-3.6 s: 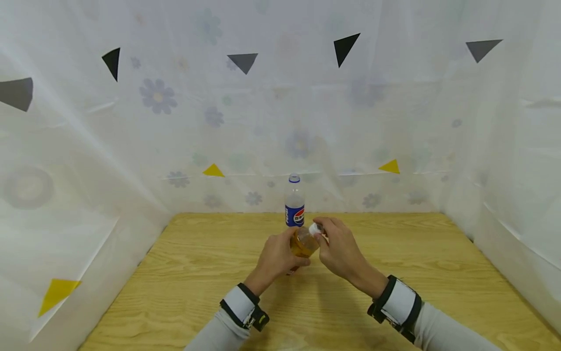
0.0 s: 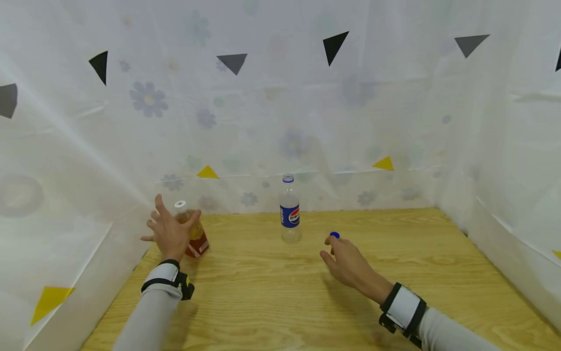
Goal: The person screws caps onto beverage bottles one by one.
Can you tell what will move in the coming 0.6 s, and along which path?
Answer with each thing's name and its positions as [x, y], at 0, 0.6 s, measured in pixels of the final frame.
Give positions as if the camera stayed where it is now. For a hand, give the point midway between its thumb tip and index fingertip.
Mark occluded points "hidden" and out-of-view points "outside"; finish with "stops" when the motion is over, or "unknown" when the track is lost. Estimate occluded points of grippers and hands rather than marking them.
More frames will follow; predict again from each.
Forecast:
left hand: [183, 202] [215, 172]

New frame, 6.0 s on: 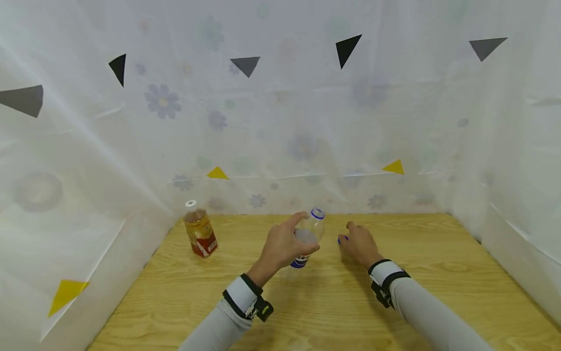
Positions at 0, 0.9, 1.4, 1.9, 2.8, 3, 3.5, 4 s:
blue bottle cap: [341, 239] [343, 241] [342, 240] [345, 238] [336, 249] [333, 247] [337, 208] [329, 210]
right hand: [347, 231] [350, 247] [348, 246] [347, 240] [336, 252] [332, 250] [337, 211] [329, 210]

